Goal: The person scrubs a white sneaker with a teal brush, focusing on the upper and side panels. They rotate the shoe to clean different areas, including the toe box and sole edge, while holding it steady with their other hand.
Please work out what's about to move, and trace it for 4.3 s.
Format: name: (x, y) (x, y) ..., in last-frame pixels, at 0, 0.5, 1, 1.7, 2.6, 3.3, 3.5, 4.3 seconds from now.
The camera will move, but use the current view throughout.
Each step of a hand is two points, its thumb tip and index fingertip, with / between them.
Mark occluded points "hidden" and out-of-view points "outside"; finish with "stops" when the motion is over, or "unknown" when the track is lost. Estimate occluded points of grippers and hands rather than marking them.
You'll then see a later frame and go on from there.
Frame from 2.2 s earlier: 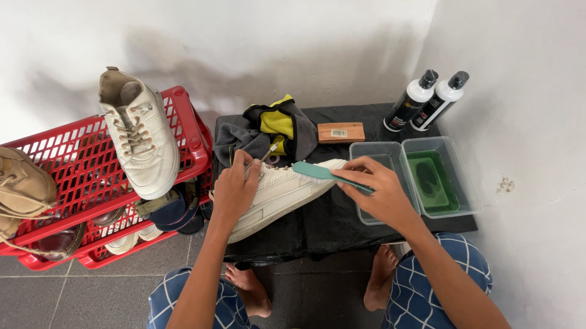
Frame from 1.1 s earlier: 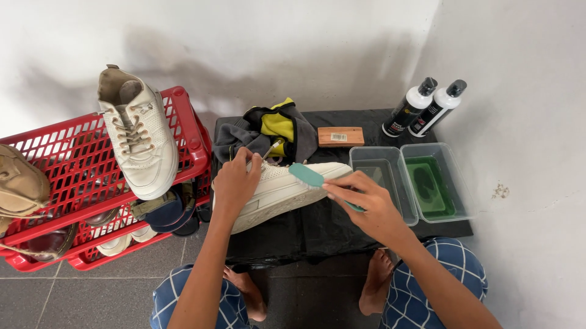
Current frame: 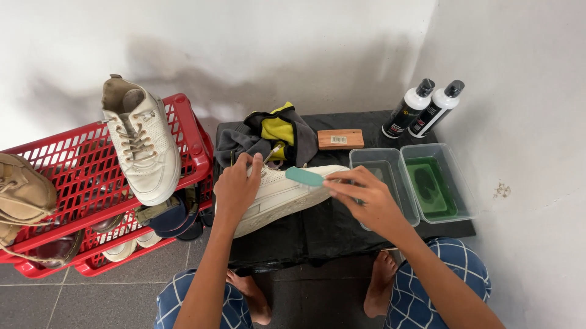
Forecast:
teal brush: (320, 183) (330, 179) (325, 182) (326, 185) (330, 173) (327, 180) (317, 189) (305, 196)
right hand: (332, 190)/(324, 185) (341, 186)/(332, 182) (334, 197)/(323, 180) (335, 195)/(324, 188) (337, 182)/(326, 173) (331, 187)/(323, 175) (326, 198)/(314, 185) (311, 216)/(303, 191)

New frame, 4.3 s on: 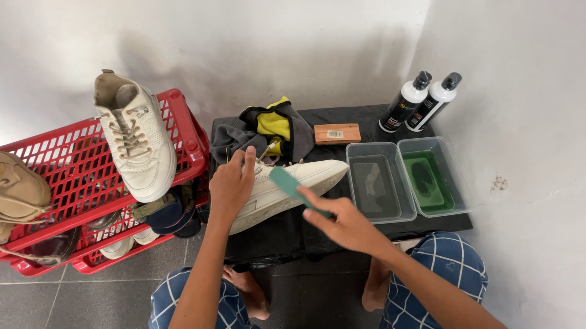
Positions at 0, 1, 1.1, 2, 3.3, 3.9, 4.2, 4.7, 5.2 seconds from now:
teal brush: (299, 192) (302, 191) (299, 195) (303, 198) (295, 204) (313, 188) (319, 179) (310, 184) (301, 200)
left hand: (251, 151)/(248, 162) (249, 149)/(247, 159) (248, 149)/(247, 158) (247, 149)/(246, 159) (245, 149)/(247, 156) (254, 151)/(250, 163) (255, 151)/(249, 164) (262, 156)/(248, 164) (263, 159)/(249, 165)
right hand: (304, 212)/(296, 187) (302, 223)/(293, 192) (297, 243)/(286, 203) (293, 239)/(284, 212) (308, 238)/(291, 236) (315, 216)/(302, 213) (320, 206)/(308, 206) (318, 215)/(309, 220) (313, 231)/(307, 239)

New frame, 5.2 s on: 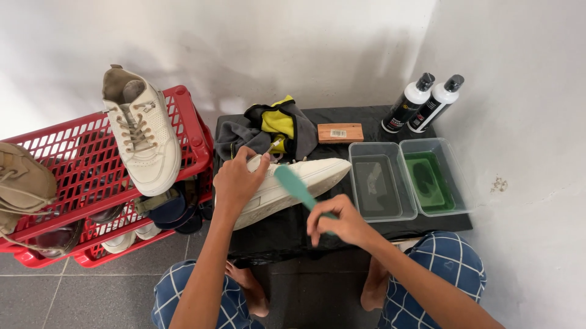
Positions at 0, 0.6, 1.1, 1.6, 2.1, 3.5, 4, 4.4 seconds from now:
teal brush: (305, 196) (294, 198) (304, 182) (301, 196) (320, 183) (325, 172) stops
left hand: (267, 156)/(253, 162) (257, 154)/(251, 163) (248, 149)/(251, 156) (253, 148)/(251, 158) (255, 152)/(253, 164) stops
right hand: (317, 227)/(311, 236) (304, 229)/(295, 236) (310, 210)/(301, 218) (313, 227)/(310, 234) (328, 213)/(324, 219) (337, 187)/(325, 167) (339, 201)/(327, 164) (335, 185)/(325, 166)

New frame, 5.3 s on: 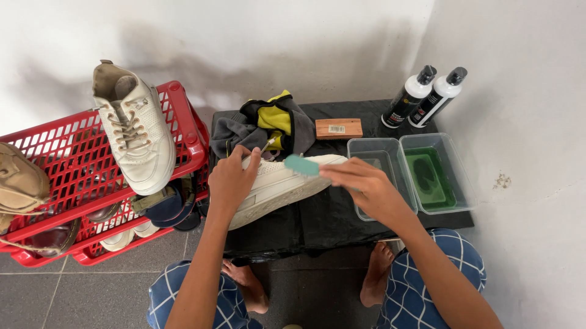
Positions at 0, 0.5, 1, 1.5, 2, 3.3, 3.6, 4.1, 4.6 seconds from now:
teal brush: (320, 172) (330, 164) (329, 161) (334, 164) (325, 168) (329, 166) (323, 169) (320, 172) (319, 174)
right hand: (339, 177)/(318, 172) (349, 175)/(333, 169) (351, 178)/(333, 174) (344, 172)/(338, 163) (338, 176)/(325, 168) (342, 173)/(323, 165) (343, 182)/(320, 175) stops

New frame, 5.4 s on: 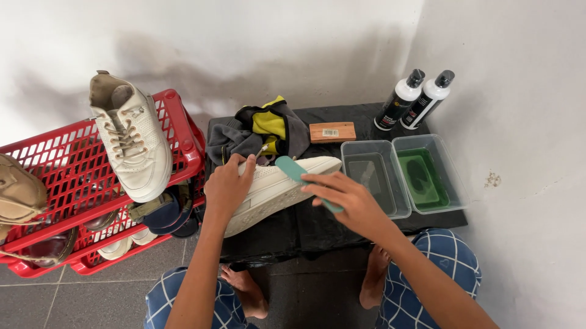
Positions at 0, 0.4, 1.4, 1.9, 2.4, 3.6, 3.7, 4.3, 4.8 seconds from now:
teal brush: (308, 183) (307, 178) (310, 183) (304, 192) (321, 175) (303, 186) (310, 177) (303, 187) (298, 192)
right hand: (316, 199)/(302, 190) (325, 191)/(305, 189) (332, 191)/(306, 192) (326, 199)/(302, 204) (323, 183)/(309, 178) (311, 198)/(296, 199) (317, 187)/(307, 190) (307, 203)/(292, 200) (301, 204)/(285, 200)

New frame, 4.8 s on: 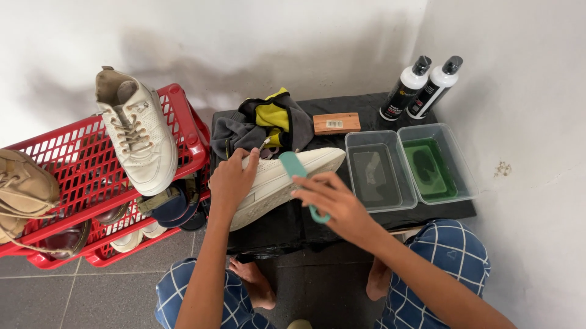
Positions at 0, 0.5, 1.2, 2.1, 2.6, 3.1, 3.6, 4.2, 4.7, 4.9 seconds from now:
teal brush: (303, 185) (328, 164) (304, 191) (316, 177) (321, 171) (311, 181) (294, 195) (313, 173) (327, 161) (304, 181)
right hand: (306, 196)/(290, 193) (333, 171)/(317, 168) (313, 205)/(297, 207) (330, 187)/(303, 193) (330, 182)/(307, 189) (323, 192)/(301, 200) (305, 207)/(288, 216) (319, 184)/(301, 188) (335, 169)/(313, 174) (311, 190)/(293, 199)

